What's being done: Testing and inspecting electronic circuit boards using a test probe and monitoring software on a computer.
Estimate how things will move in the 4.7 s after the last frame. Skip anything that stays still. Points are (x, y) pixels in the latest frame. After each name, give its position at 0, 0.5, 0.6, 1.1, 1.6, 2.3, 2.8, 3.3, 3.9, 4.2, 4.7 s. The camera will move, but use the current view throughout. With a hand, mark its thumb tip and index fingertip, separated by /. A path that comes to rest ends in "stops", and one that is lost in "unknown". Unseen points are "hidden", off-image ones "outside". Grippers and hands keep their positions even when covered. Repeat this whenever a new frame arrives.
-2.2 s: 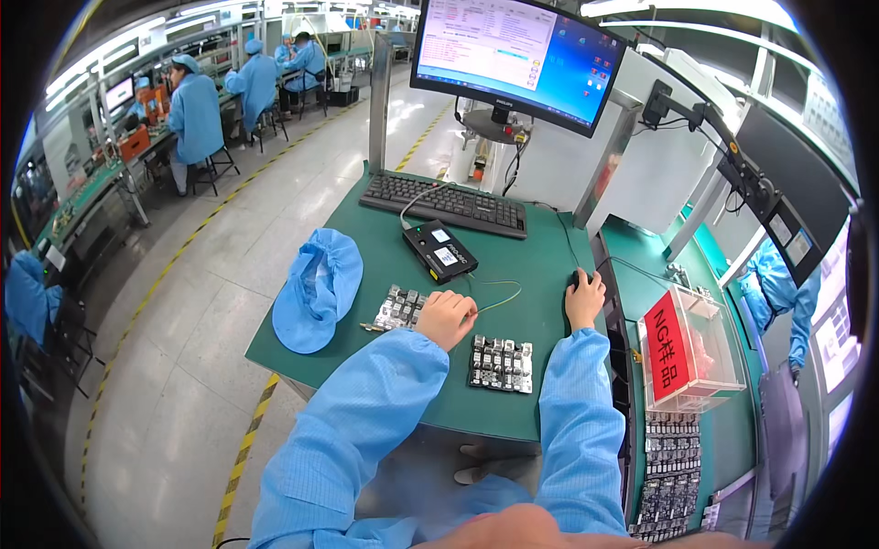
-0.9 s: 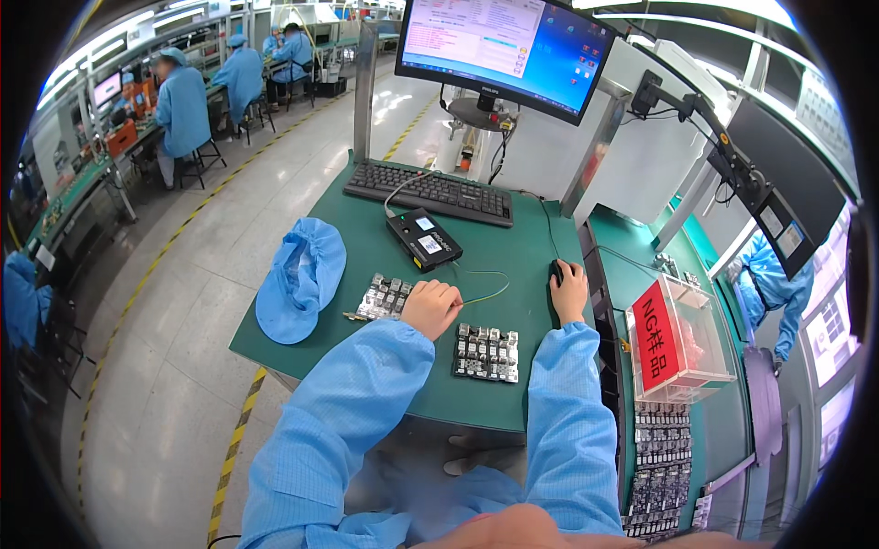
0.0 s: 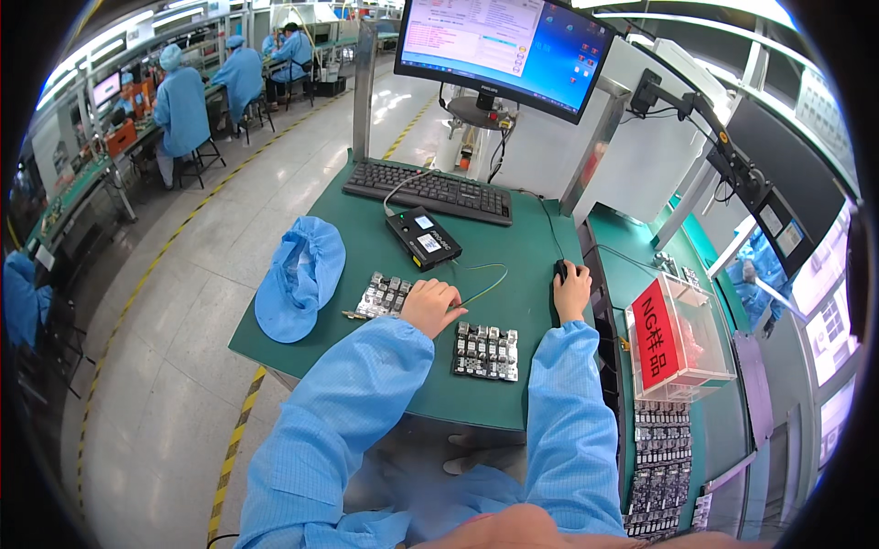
test probe with yellow-green wire: (460, 305) (461, 306) (461, 305) (461, 303) (462, 301) (462, 300) (461, 303) (458, 307) (458, 292) (465, 304) (473, 318)
left hand: (463, 312)/(453, 304) (462, 310)/(451, 305) (462, 310)/(452, 304) (460, 308)/(454, 303) (460, 308)/(453, 302) (458, 306)/(454, 304) (458, 310)/(454, 307) (456, 312)/(450, 309) (462, 308)/(458, 303) (470, 316)/(466, 312) (474, 328)/(469, 325)

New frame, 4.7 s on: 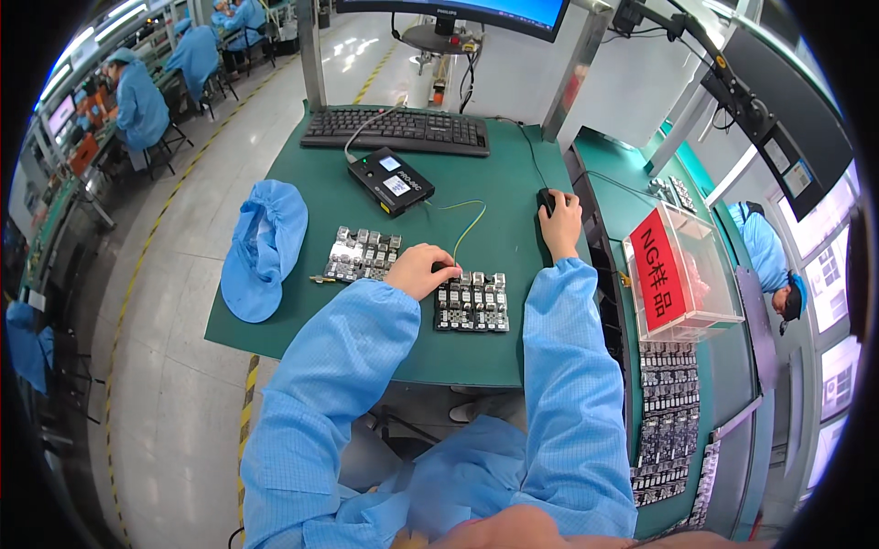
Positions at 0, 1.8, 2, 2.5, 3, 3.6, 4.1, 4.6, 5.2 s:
test probe with yellow-green wire: (455, 262) (449, 246) stops
left hand: (457, 274)/(452, 271) (445, 254)/(440, 250) stops

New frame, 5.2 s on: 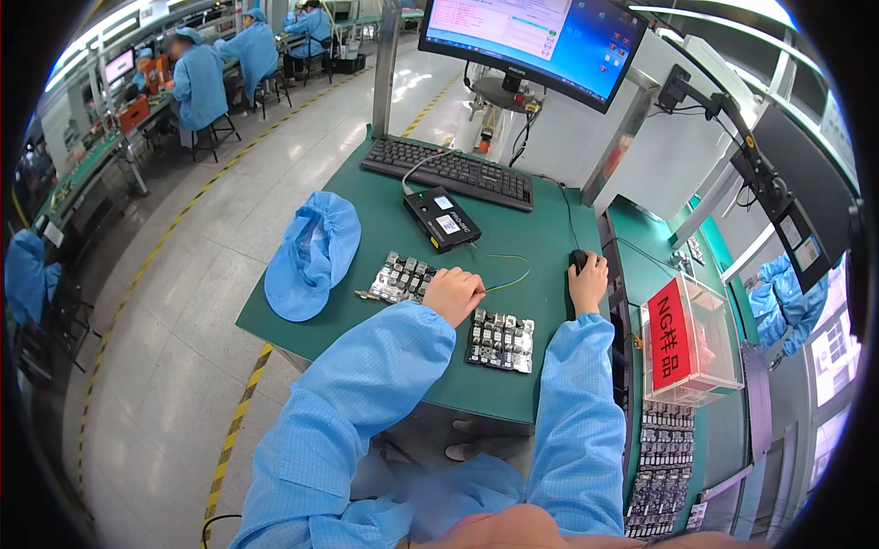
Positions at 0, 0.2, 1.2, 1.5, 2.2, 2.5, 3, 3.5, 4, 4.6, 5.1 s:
test probe with yellow-green wire: (486, 290) (487, 290) (493, 289) (496, 297) (496, 304) stops

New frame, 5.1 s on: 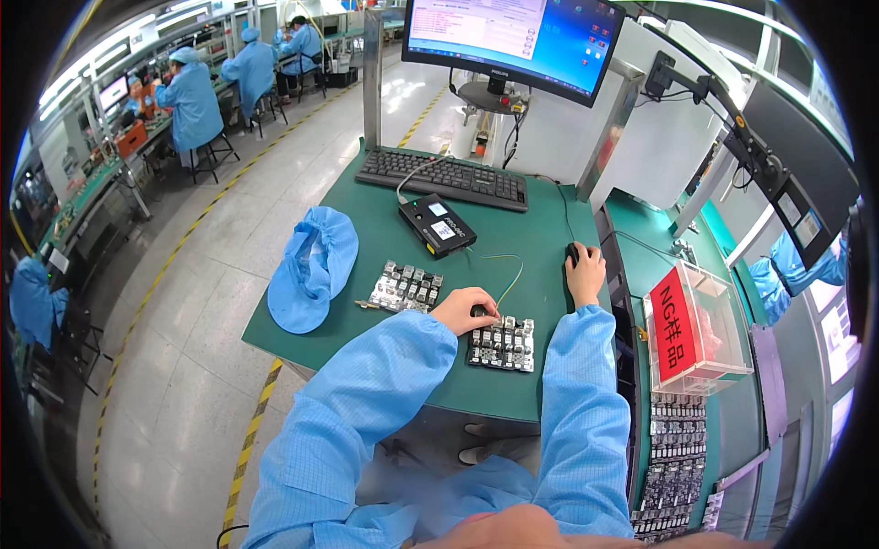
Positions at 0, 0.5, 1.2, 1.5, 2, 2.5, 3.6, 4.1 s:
right hand: (571, 258)/(577, 243) (571, 258)/(579, 243) (571, 257)/(585, 242) (571, 257)/(588, 242) (617, 280)/(620, 288) (608, 283)/(608, 295) stops

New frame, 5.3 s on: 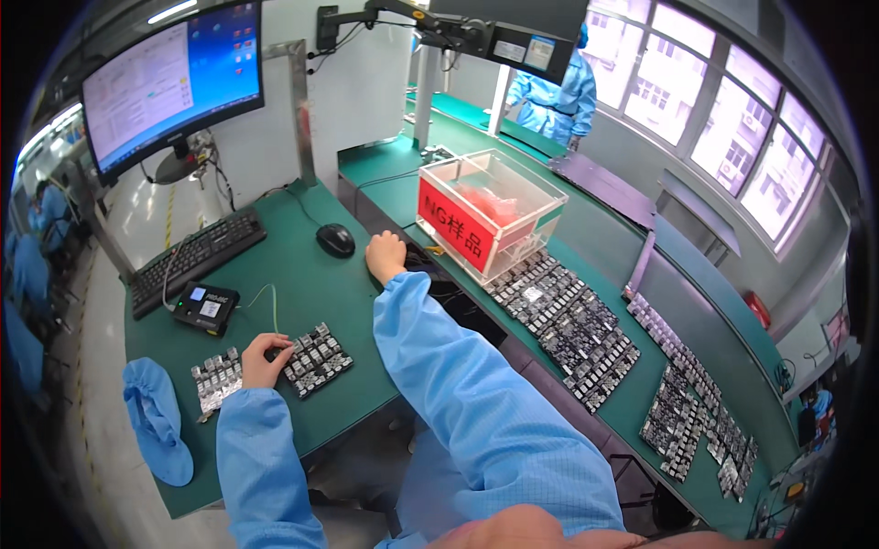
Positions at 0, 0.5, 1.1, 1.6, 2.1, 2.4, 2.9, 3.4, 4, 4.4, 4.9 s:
right hand: (371, 246)/(377, 247) (375, 243)/(378, 244) (381, 240)/(383, 236) (381, 239)/(382, 236) (381, 239)/(382, 236) (380, 239)/(382, 236) (379, 241)/(381, 239) (378, 240)/(380, 237) (378, 243)/(384, 234) (329, 239)/(332, 218) (330, 241)/(326, 223)

